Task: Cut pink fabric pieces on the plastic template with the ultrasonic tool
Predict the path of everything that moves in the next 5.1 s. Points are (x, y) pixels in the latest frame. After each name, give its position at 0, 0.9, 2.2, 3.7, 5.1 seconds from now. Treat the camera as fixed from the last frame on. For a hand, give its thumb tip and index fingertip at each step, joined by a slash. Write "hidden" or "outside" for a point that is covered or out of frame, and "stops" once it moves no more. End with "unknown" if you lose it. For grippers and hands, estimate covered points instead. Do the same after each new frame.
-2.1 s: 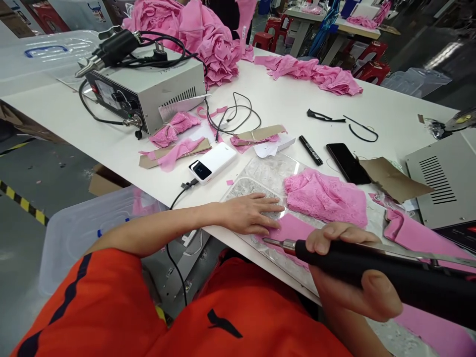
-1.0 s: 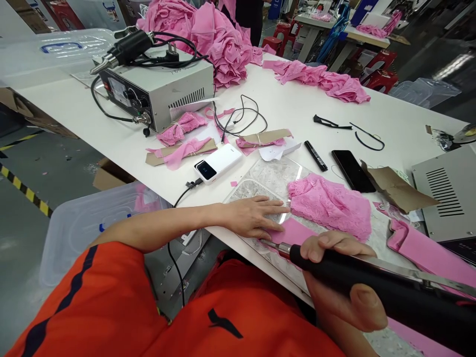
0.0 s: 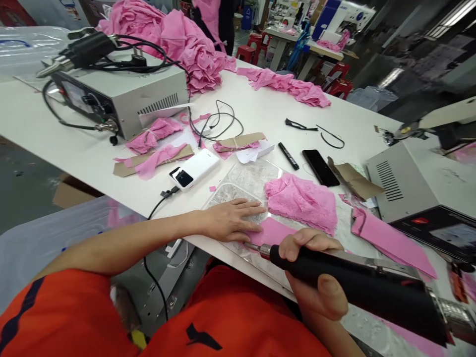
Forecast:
black handheld ultrasonic tool: (361, 286) outside outside outside (381, 236)
left hand: (250, 241)/(262, 232) (284, 247)/(292, 245) (300, 275)/(317, 268) (302, 280)/(317, 274) (236, 249)/(251, 243)
right hand: (330, 275)/(315, 248) (455, 270)/(438, 252) (442, 270)/(433, 251) (431, 269)/(423, 257) (343, 219)/(338, 216)

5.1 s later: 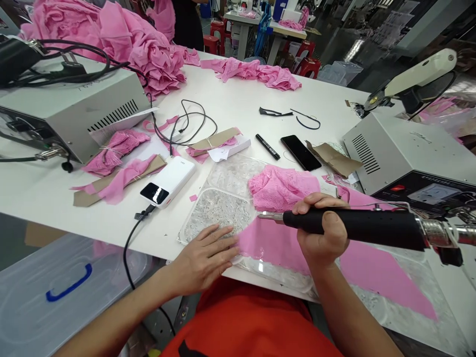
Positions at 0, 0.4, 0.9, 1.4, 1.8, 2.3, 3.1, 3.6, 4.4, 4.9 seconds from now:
black handheld ultrasonic tool: (361, 225) (358, 235) (347, 233) (341, 239) (338, 240) (322, 246) (451, 255) (411, 243) (398, 234) (436, 246)
left hand: (226, 261)/(241, 252) (226, 265)/(241, 253) (228, 266)/(241, 253) (228, 267)/(241, 255) (226, 269)/(239, 259) (226, 268)/(239, 259) (253, 244)/(265, 236) (257, 242)/(266, 231) stops
right hand: (323, 212)/(318, 209) (326, 222)/(316, 214) (315, 223)/(308, 217) (312, 229)/(303, 220) (311, 232)/(300, 222) (291, 239)/(284, 229) (410, 237)/(396, 227) (371, 226)/(362, 217) (360, 219)/(352, 214) (393, 229)/(385, 222)

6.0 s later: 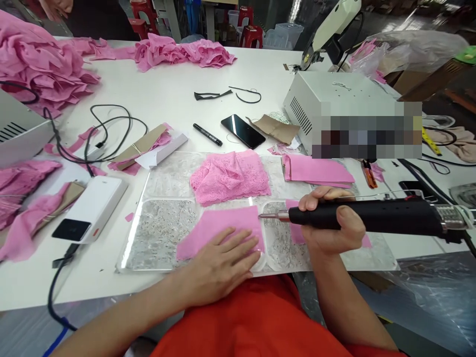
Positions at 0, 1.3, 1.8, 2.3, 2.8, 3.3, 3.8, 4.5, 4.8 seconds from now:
black handheld ultrasonic tool: (368, 216) (369, 216) (369, 215) (384, 232) (378, 233) (433, 230) (429, 203) (412, 197) (412, 197)
left hand: (249, 272)/(259, 256) (257, 272)/(265, 255) (256, 272)/(265, 256) (256, 276)/(265, 260) (257, 278)/(265, 260) (261, 277)/(270, 261) (307, 252)/(306, 232) (303, 247)/(305, 226) (304, 247)/(305, 227)
right hand: (338, 209)/(328, 201) (338, 210)/(327, 202) (337, 209)/(327, 203) (352, 226)/(335, 215) (344, 227)/(330, 216) (389, 220)/(374, 210) (391, 193)/(381, 185) (376, 187)/(368, 181) (372, 188)/(366, 186)

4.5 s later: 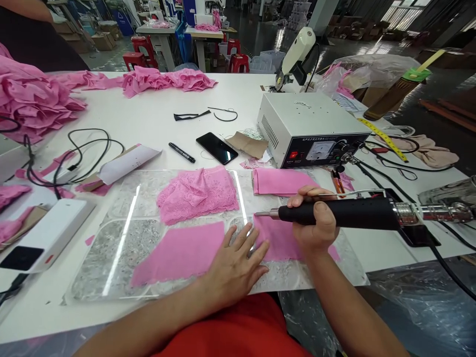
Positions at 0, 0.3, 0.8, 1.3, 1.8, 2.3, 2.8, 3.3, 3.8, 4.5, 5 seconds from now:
black handheld ultrasonic tool: (344, 213) (343, 214) (360, 221) (352, 220) (361, 225) (358, 225) (458, 245) (441, 240) (435, 237) (421, 234) (410, 229)
left hand: (267, 267)/(269, 244) (267, 267)/(269, 244) (264, 273)/(269, 255) (265, 274)/(268, 255) (264, 279)/(269, 261) (265, 276)/(269, 258) (262, 260)/(268, 242) stops
right hand: (315, 204)/(310, 197) (311, 205)/(308, 202) (330, 215)/(320, 209) (321, 215)/(313, 211) (337, 225)/(322, 218) (330, 225)/(319, 219) (422, 229)/(405, 220) (403, 223)/(393, 216) (398, 221)/(388, 215) (387, 220)/(378, 214) (374, 216)/(366, 213)

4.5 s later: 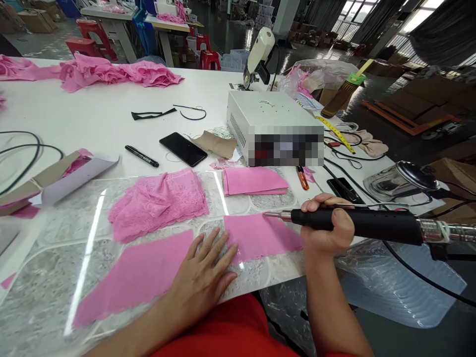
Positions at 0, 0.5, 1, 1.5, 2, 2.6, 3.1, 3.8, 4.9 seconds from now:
black handheld ultrasonic tool: (361, 222) (351, 219) (336, 219) (322, 218) (304, 214) (460, 267) (451, 265) (435, 253) (399, 231)
right hand: (336, 212)/(329, 207) (325, 209)/(320, 207) (312, 209)/(308, 204) (300, 208)/(297, 204) (283, 205)/(282, 203) (414, 248)/(398, 238) (406, 247)/(394, 237) (390, 238)/(379, 229) (360, 219)/(352, 214)

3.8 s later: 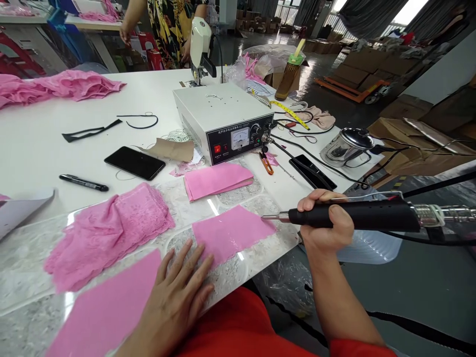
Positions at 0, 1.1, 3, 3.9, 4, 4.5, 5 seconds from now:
black handheld ultrasonic tool: (359, 215) (328, 204) (310, 265) (310, 265) hidden hidden hidden
pink fabric piece: (109, 304) (109, 304) (109, 304) (103, 312) (102, 313) (99, 317) outside
pink fabric piece: (232, 231) (232, 231) (147, 280) (119, 324) (124, 325) (79, 312) outside
left hand: (205, 279)/(215, 257) (207, 281)/(213, 259) (121, 291)/(118, 295) outside outside outside outside
right hand: (331, 208)/(323, 202) (304, 198)/(299, 194) unknown

